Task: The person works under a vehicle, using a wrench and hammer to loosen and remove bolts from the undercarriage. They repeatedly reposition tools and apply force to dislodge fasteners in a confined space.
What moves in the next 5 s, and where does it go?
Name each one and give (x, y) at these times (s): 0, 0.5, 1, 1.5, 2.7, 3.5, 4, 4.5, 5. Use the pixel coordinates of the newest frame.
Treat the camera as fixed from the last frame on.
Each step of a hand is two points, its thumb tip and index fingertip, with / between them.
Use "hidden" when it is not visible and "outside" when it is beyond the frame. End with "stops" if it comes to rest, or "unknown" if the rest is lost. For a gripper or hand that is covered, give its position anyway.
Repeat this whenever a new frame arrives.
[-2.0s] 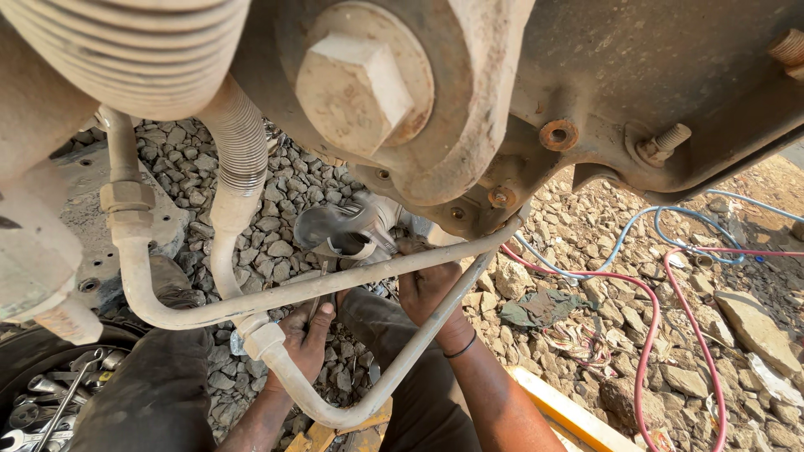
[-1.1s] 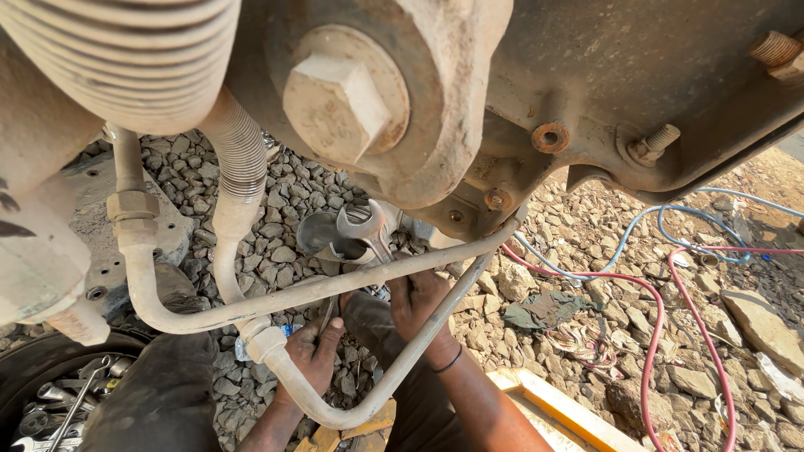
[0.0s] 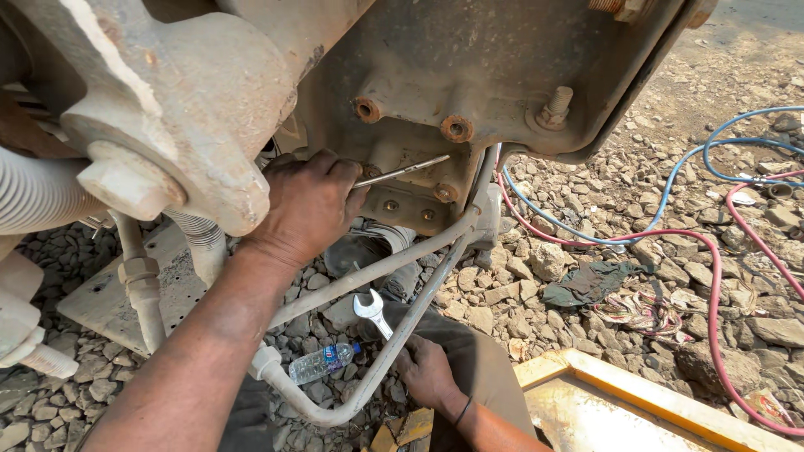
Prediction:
large silver open-end wrench: (388, 334) (383, 342) (378, 343) (378, 344) (378, 345) (382, 348) (380, 307) (376, 248) (369, 239)
green-handled screwdriver: (356, 186) (373, 191) (373, 183) (357, 163) (367, 181) (349, 167) (347, 119) (343, 178) (339, 227)
left hand: (365, 188)/(353, 173) (368, 193)/(359, 182) (376, 187)/(361, 181) (377, 175)/(361, 181) (374, 184)/(357, 176) (375, 163)/(356, 175) (338, 169)/(317, 139) (324, 176)/(319, 147) (321, 168)/(305, 143)
right hand: (398, 350)/(395, 346) (389, 357)/(390, 345) (387, 360)/(392, 354) (389, 361)/(397, 357) (391, 363)/(401, 362) (386, 364)/(389, 366) (379, 321)/(387, 317) (359, 245)/(368, 232) (356, 234)/(361, 239)

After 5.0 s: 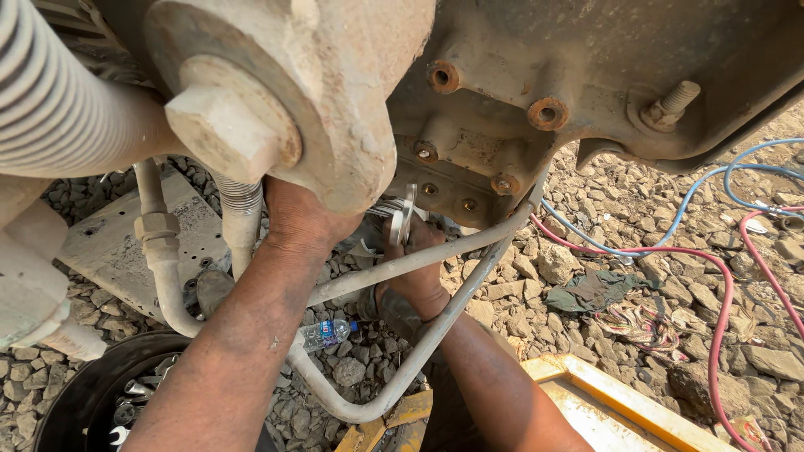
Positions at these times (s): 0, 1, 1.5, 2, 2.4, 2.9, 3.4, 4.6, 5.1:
large silver open-end wrench: (401, 226) (399, 334) (422, 360) (466, 370) (470, 374) (497, 383) (547, 393) (463, 213) (463, 209)
green-handled screwdriver: (374, 210) (362, 191) (385, 177) (375, 151) (404, 134) (413, 138) (404, 129) stops
left hand: (365, 143)/(348, 112) (374, 200)/(353, 198) (400, 183)/(374, 172) (374, 160)/(365, 144) (393, 113)/(366, 65) (414, 89)/(400, 60) (417, 88)/(376, 57) (405, 80)/(379, 62) (402, 81)/(374, 59)
right hand: (388, 218)/(391, 225) (397, 362)/(395, 366) (413, 367)/(408, 371) (455, 375)/(449, 374) (462, 381)/(456, 377) (491, 393)/(483, 381) (506, 384)/(493, 376) (475, 224)/(463, 246) (478, 216)/(470, 239)

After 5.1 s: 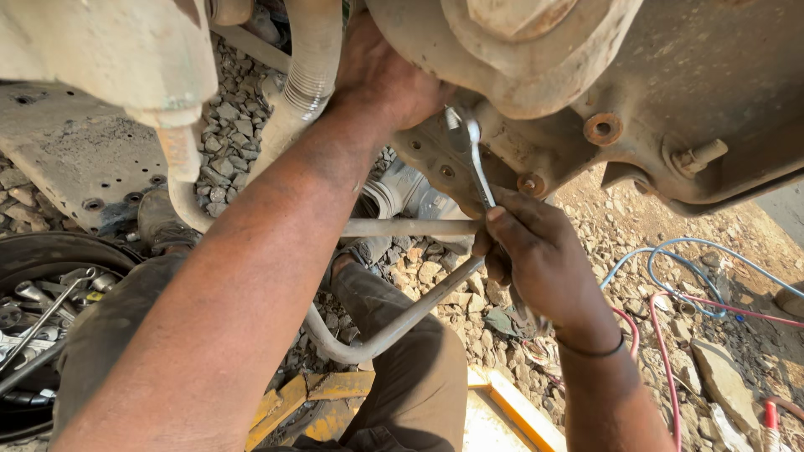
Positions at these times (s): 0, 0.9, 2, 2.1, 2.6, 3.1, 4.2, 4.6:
large silver open-end wrench: (487, 197) (504, 294) (478, 310) (478, 311) (477, 319) (476, 317) (437, 346) (359, 360)
green-handled screwdriver: (446, 108) (446, 114) (455, 144) (455, 143) (452, 136) (449, 122) (459, 129) (448, 135)
left hand: (464, 63)/(445, 33) (468, 134)/(444, 138) (465, 151)/(451, 131) (459, 154)/(442, 132) (469, 141)/(450, 136) (474, 125)/(456, 149) (479, 132)/(454, 149) (463, 146)/(443, 143)
right hand: (501, 206)/(482, 227) (502, 312)/(492, 281) (478, 332)/(464, 303) (478, 333)/(465, 304) (479, 336)/(464, 307) (474, 334)/(462, 305) (434, 370)/(428, 340) (362, 378)/(353, 363)

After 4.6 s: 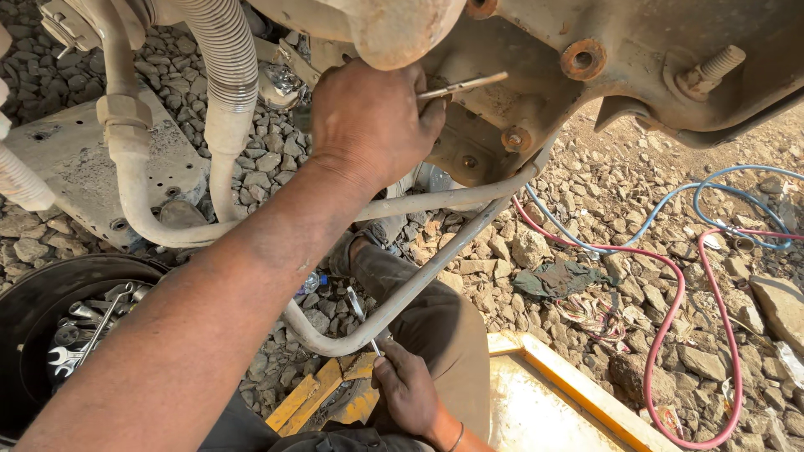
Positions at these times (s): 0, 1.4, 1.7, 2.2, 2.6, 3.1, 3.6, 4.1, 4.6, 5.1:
large silver open-end wrench: (373, 342) (367, 316) (377, 257) (406, 172) (408, 162) (410, 162) (407, 169) (352, 291) (342, 304) (339, 308)
green-handled screwdriver: (417, 97) (423, 95) (396, 65) (396, 100) (396, 124) (396, 150) (406, 47) (411, 115) (404, 123) (406, 122)
left hand: (436, 106)/(413, 106) (439, 90)/(424, 98) (417, 48)/(404, 44) (324, 22)/(360, 24) (309, 21)/(350, 15) (324, 22)/(362, 23) (398, 71)/(382, 62) (430, 116)/(407, 100) (411, 106)/(407, 101) (413, 104)/(408, 99)
right hand: (377, 360)/(369, 345) (372, 341)/(368, 344) (378, 284)/(383, 259) (381, 159)/(389, 155) (383, 145)/(382, 163) (382, 155)/(385, 180) (375, 191)/(371, 202) (334, 299)/(348, 321) (325, 313)/(342, 335) (326, 315)/(335, 324)

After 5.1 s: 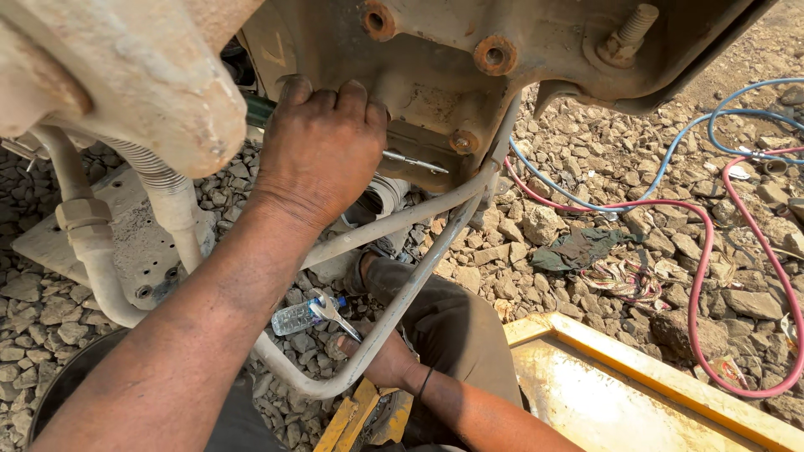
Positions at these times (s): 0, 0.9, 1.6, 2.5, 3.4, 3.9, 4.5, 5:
large silver open-end wrench: (352, 331) (442, 144) (415, 133) (495, 209) (491, 272) (488, 285) (423, 345) (415, 349)
green-handled screwdriver: (358, 144) (345, 112) (310, 96) (370, 126) (369, 113) (344, 105) (376, 132) (349, 102)
left hand: (361, 126)/(354, 122) (365, 119)/(375, 125) (325, 113)/(340, 114) (379, 123)/(363, 122) (379, 111)/(370, 123) (379, 114)/(387, 127) (376, 128)/(364, 117) (378, 97)/(377, 121)
right hand: (340, 343)/(352, 348) (458, 179)/(437, 115) (445, 157)/(413, 90) (494, 225)/(494, 176) (487, 284)/(485, 250) (482, 296)/(479, 266) (425, 358)/(417, 329) (419, 364)/(410, 337)

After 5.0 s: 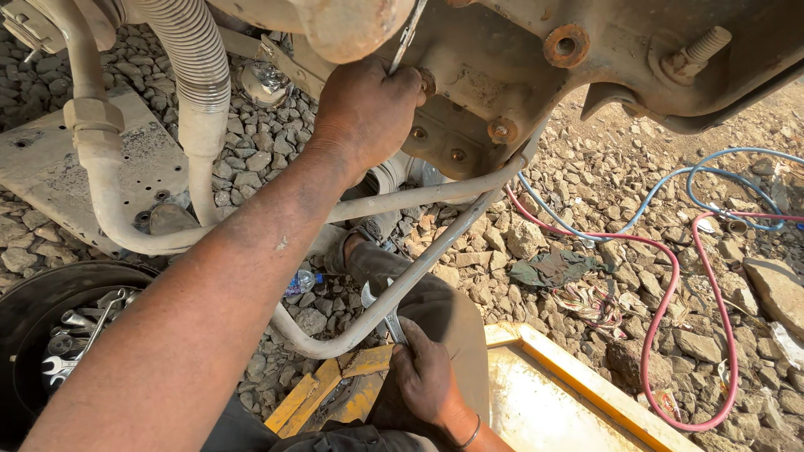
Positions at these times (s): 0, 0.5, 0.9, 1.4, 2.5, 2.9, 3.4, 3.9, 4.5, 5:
green-handled screwdriver: (392, 70) (408, 106) (407, 83) (401, 85) (412, 111) (414, 109) (421, 75) (413, 85) (413, 86) (418, 101)
left hand: (423, 71)/(413, 96) (414, 100)/(401, 78) (416, 86)/(410, 95) (422, 78)/(402, 106) (419, 106)/(413, 104) (419, 100)/(412, 103) (434, 74)/(412, 106) (429, 92)/(402, 86) (430, 78)/(403, 106) (430, 99)/(418, 103)

